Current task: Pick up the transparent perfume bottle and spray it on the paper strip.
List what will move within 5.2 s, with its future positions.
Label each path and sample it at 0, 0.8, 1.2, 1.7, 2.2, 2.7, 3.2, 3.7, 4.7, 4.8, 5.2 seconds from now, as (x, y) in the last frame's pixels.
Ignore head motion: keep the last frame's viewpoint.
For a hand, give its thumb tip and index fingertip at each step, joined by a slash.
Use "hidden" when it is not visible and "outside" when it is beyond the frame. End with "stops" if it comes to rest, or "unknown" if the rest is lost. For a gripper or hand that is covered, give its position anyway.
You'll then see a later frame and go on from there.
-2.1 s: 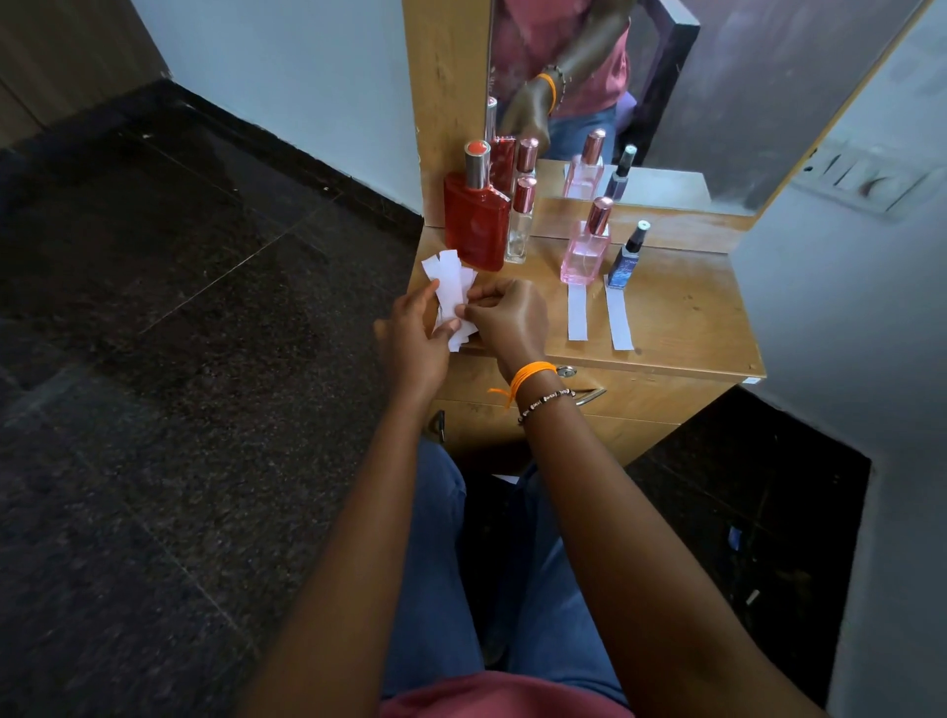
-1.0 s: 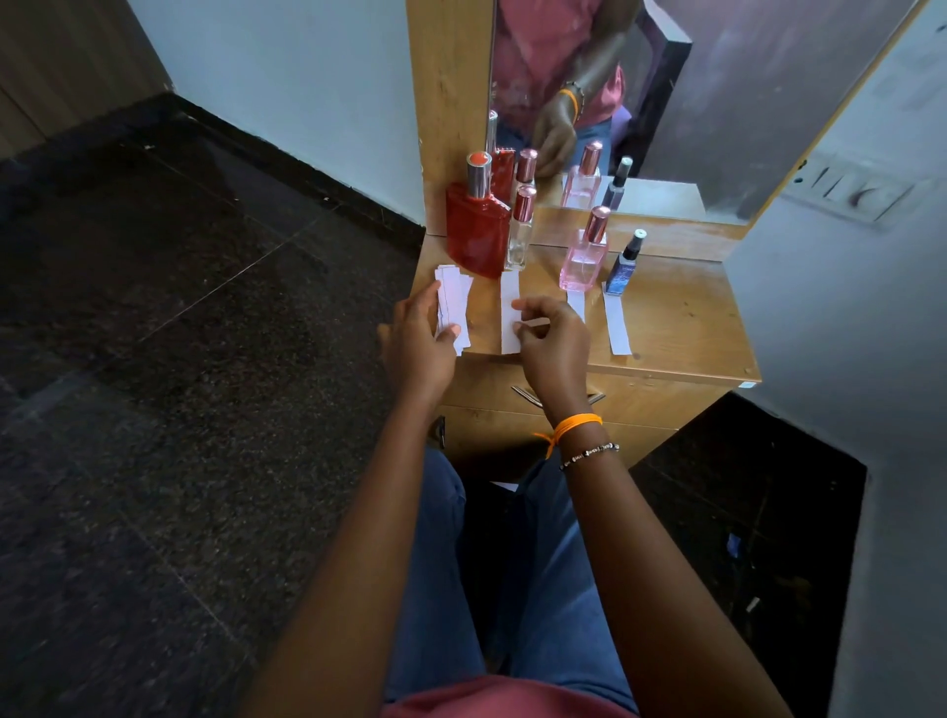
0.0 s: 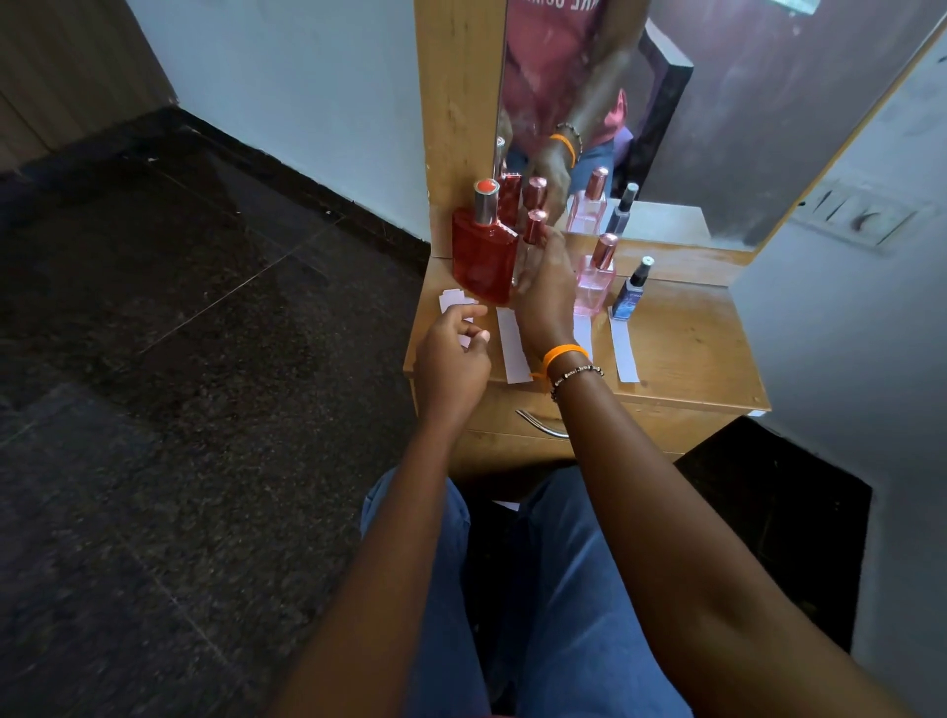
transparent perfume bottle: (525, 265) (523, 349) (523, 364) (500, 347) (504, 344) (544, 347) (555, 343) (558, 345) (589, 370) (591, 372) (621, 363)
rose-gold perfume cap: (534, 227) (528, 303) (538, 304) (528, 297) (533, 305) stops
white paper strip: (512, 345) (512, 345) (512, 345) (512, 345) (512, 345) (512, 345) (512, 345) (536, 352) (555, 355) (558, 360) (568, 384)
left hand: (480, 331)/(480, 301) (523, 323)/(533, 302) (528, 326)/(542, 319) (493, 316)/(508, 307) (496, 314)/(514, 306) (511, 301)/(515, 277) (509, 339)/(498, 309) (507, 334)/(510, 310) (525, 340)/(538, 311) (528, 339)/(544, 305) (537, 337)/(542, 310)
right hand: (523, 264)/(532, 229) (517, 350)/(523, 311) (525, 304)/(529, 293) (546, 299)/(529, 283) (551, 314)/(548, 287) (528, 370)/(542, 345) (538, 367)/(554, 341) (541, 366)/(558, 339) (582, 343)/(572, 332) (585, 343)/(573, 332) (582, 349)/(611, 313)

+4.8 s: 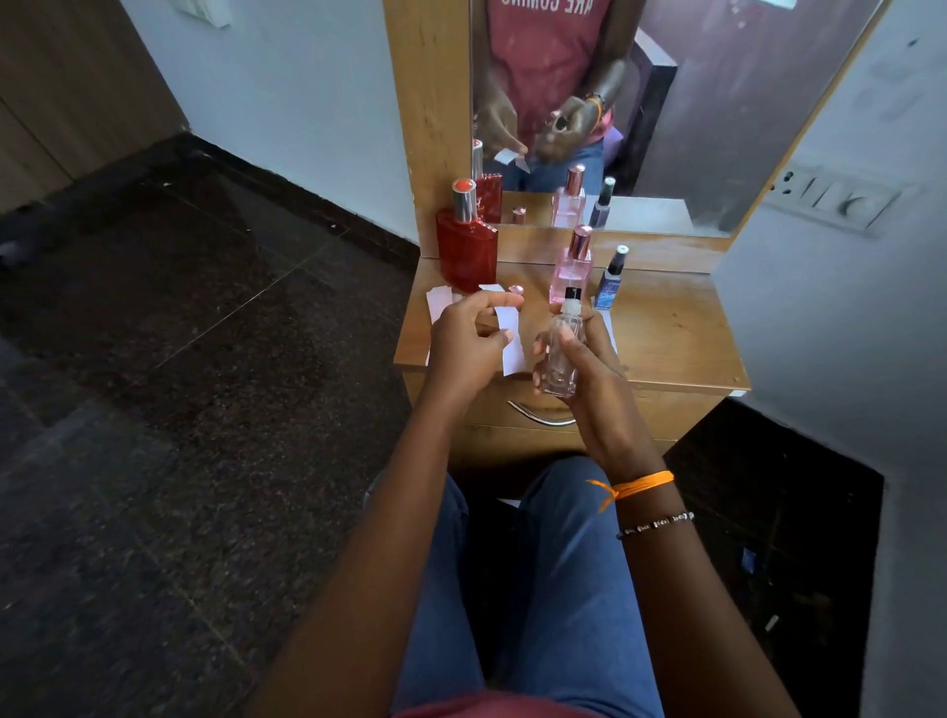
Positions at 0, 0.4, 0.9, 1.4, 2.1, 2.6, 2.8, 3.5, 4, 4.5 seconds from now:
transparent perfume bottle: (564, 354) (594, 345) (602, 341) (576, 350) (571, 362) (572, 362) (571, 365) (593, 379) (586, 366) (565, 368)
white paper strip: (506, 329) (517, 350) (520, 367) (541, 375) (537, 391) (538, 390) (539, 392) (540, 389) (541, 393) (538, 398)
left hand: (507, 328)/(521, 294) (516, 325)/(520, 299) (525, 342)/(519, 329) (540, 353)/(528, 333) (548, 365)/(535, 337) (547, 363)/(536, 335) (548, 366)/(536, 338) (550, 363)/(540, 337) stops
right hand: (558, 327)/(547, 317) (557, 333)/(584, 298) (574, 331)/(590, 309) (552, 352)/(572, 306) (554, 370)/(555, 318) (554, 373)/(555, 317) (554, 373)/(554, 320) (574, 360)/(571, 314) (559, 367)/(565, 320) (552, 341)/(549, 327)

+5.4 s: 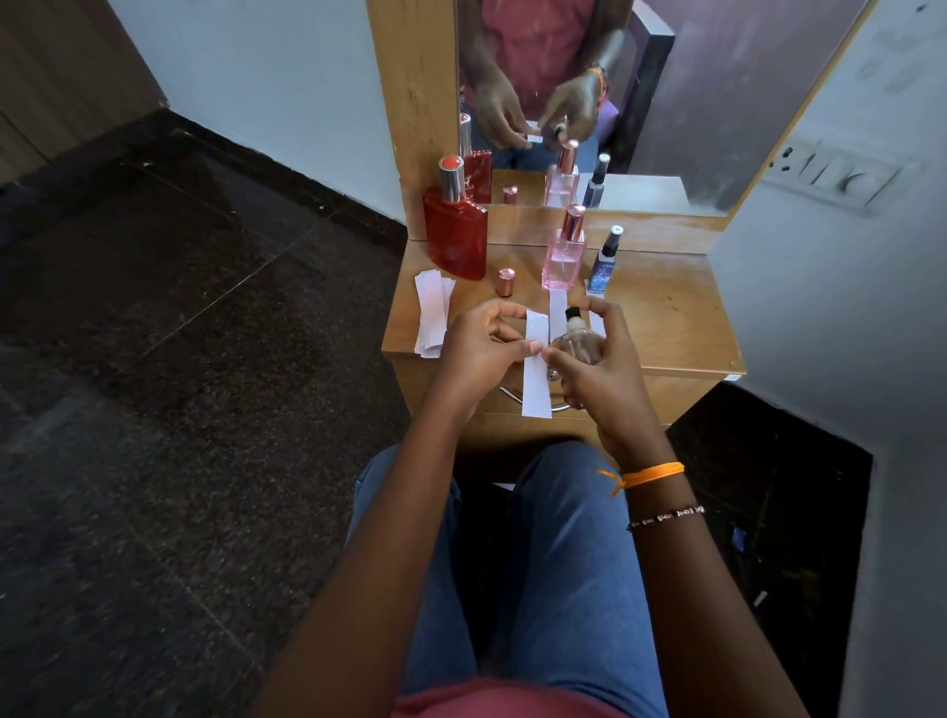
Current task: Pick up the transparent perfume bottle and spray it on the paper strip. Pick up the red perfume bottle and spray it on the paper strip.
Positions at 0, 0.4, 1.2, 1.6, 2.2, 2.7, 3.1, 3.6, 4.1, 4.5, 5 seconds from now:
transparent perfume bottle: (577, 349) (614, 341) (668, 293) (639, 326) (655, 329) (640, 298) (648, 292) (662, 264) (646, 267) stops
rose-gold perfume cap: (505, 281) (505, 281) (574, 283) (600, 272) (670, 263) (676, 233) (686, 226) (695, 211) (665, 224) (658, 233) (659, 232)
white paper strip: (536, 364) (564, 354) (635, 325) stops
left hand: (544, 341)/(530, 311) (524, 293)/(503, 265) (580, 289)/(575, 278) (596, 263)/(599, 273) (606, 319)/(606, 305) (635, 337)/(632, 307) (639, 328)/(641, 296) (618, 326)/(599, 282) (580, 323)/(573, 291) (585, 328)/(585, 301) (459, 307)/(476, 285)
right hand: (543, 345)/(567, 304) (577, 343)/(615, 311) (646, 302)/(676, 273) (602, 336)/(653, 278) (684, 270)/(656, 232) (683, 248)/(672, 208) (675, 236)/(691, 194) (654, 273)/(659, 240) (640, 269)/(643, 247) (645, 278)/(654, 242) (544, 319)/(541, 317)

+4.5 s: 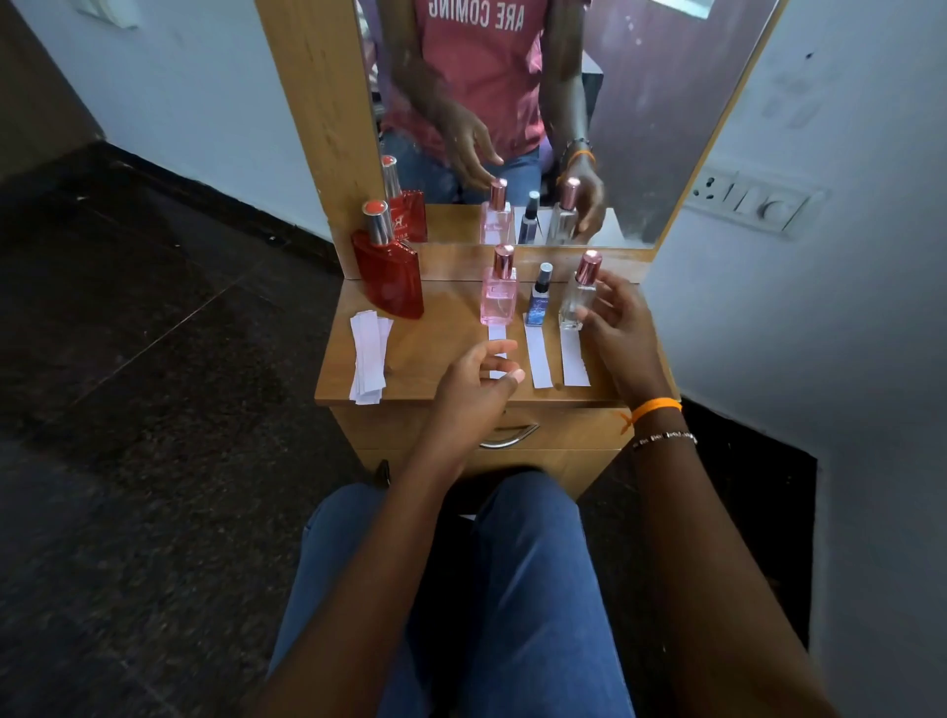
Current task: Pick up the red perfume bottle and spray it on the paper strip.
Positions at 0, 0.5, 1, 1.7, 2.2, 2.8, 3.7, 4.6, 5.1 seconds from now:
red perfume bottle: (389, 277) (389, 277) (389, 277) (389, 277) (389, 277) (389, 277) (389, 277) (389, 277) (400, 321)
silver cap with red top: (377, 221) (377, 221) (377, 221) (377, 221) (377, 221) (377, 221) (377, 221) (377, 221) (391, 258)
white paper strip: hidden hidden (372, 350) (359, 336) (380, 355) (411, 367) stops
left hand: (519, 367)/(519, 339) (390, 351)/(407, 329) (372, 390)/(364, 352) (365, 379)/(362, 353) (364, 377)/(360, 353) (364, 372)/(358, 349) (368, 364)/(369, 359) (364, 343)/(366, 331) (391, 305)/(370, 267)
right hand: (580, 311)/(586, 276) (480, 358)/(474, 359) (390, 362)/(392, 356) (369, 358)/(371, 359) (397, 363)/(396, 352) (416, 353)/(430, 341) (423, 353)/(448, 336) (410, 306)/(426, 270) (415, 320)/(410, 282)

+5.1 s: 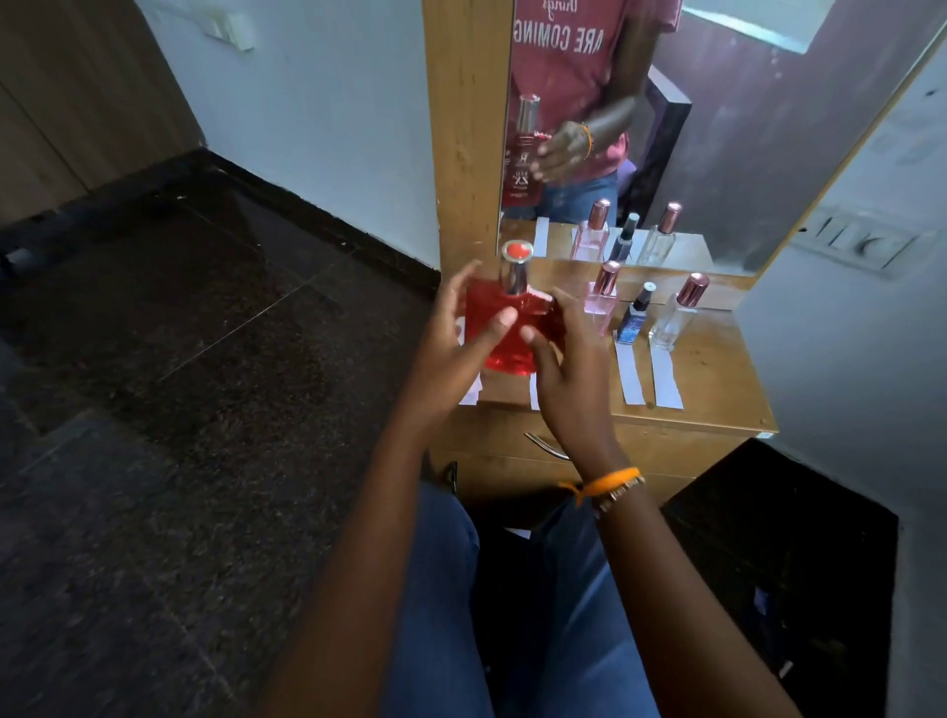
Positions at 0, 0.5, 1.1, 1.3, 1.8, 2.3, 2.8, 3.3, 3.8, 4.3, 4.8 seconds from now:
red perfume bottle: (511, 326) (522, 406) (488, 440) (477, 422) (484, 395) (578, 416) (597, 415) (600, 416) (584, 383) (582, 378) (618, 426)
silver cap with red top: (513, 266) (556, 352) (533, 292) (521, 285) (513, 303) stops
white paper strip: (534, 392) (534, 392) (534, 392) (534, 392) (534, 392) (534, 392) (547, 365) (547, 396) (556, 396) (557, 397) (567, 364)
left hand: (515, 309)/(491, 273) (550, 381)/(548, 363) (501, 394)/(512, 388) (482, 378)/(497, 374) (483, 351)/(494, 344) (527, 333)/(529, 313) (539, 341)/(539, 323) (542, 365)/(542, 355) (550, 360)/(539, 325) (548, 361)/(535, 328) (555, 340)/(547, 331)
right hand: (529, 326)/(531, 290) (568, 271)/(573, 289) (539, 280)/(562, 249) (525, 293)/(501, 255) (536, 304)/(531, 286) (570, 412)/(591, 342) (593, 399)/(613, 332) (570, 399)/(602, 325) (569, 375)/(563, 309) (560, 381)/(567, 314) (592, 424)/(609, 350)

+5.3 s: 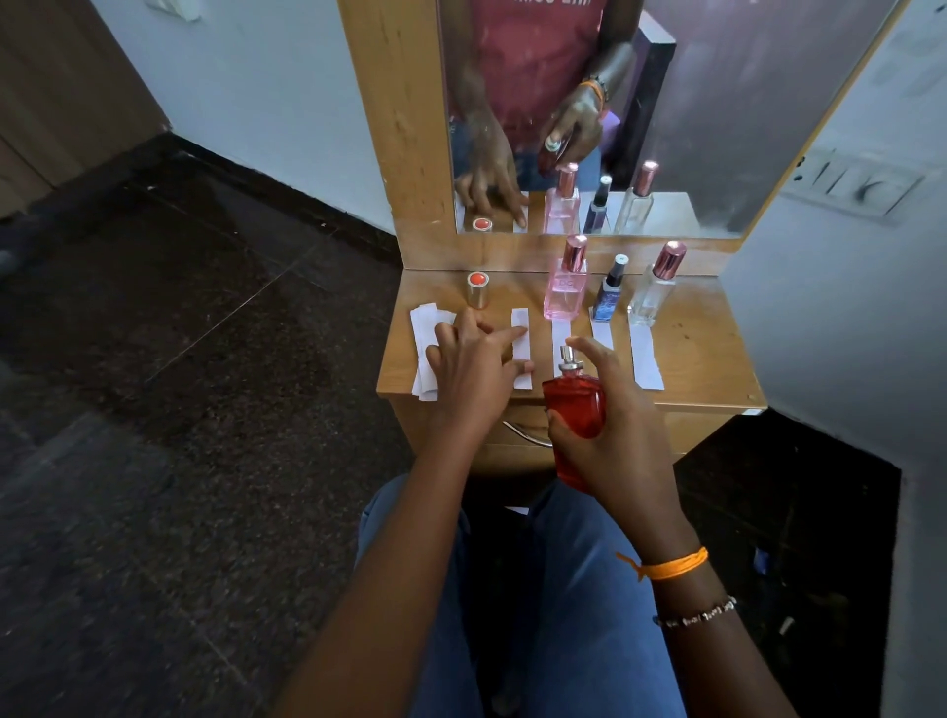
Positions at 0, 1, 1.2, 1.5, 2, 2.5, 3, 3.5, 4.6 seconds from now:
red perfume bottle: (576, 422) (553, 428) (546, 434) (542, 447) (546, 410) (544, 420) (531, 390) (522, 408) (440, 267)
silver cap with red top: (476, 289) (531, 322) (539, 351) (539, 360) (565, 313) (566, 320) (553, 317) (544, 326) (439, 214)
white paper strip: (521, 348) (506, 363) stops
left hand: (530, 354)/(521, 318) (535, 307)/(533, 306) (550, 335)/(547, 330) (549, 347)/(551, 343) (551, 390)/(552, 346) (547, 386)/(557, 351) (546, 358)/(533, 325) (527, 374)/(529, 344) (454, 354)/(416, 306)
right hand: (543, 417)/(570, 337) (527, 419)/(566, 318) (519, 423)/(555, 319) (510, 428)/(546, 325) (583, 329)/(576, 282) (566, 312)/(538, 285) (549, 287)/(540, 261) (540, 297)/(528, 274) (455, 273)/(453, 227)

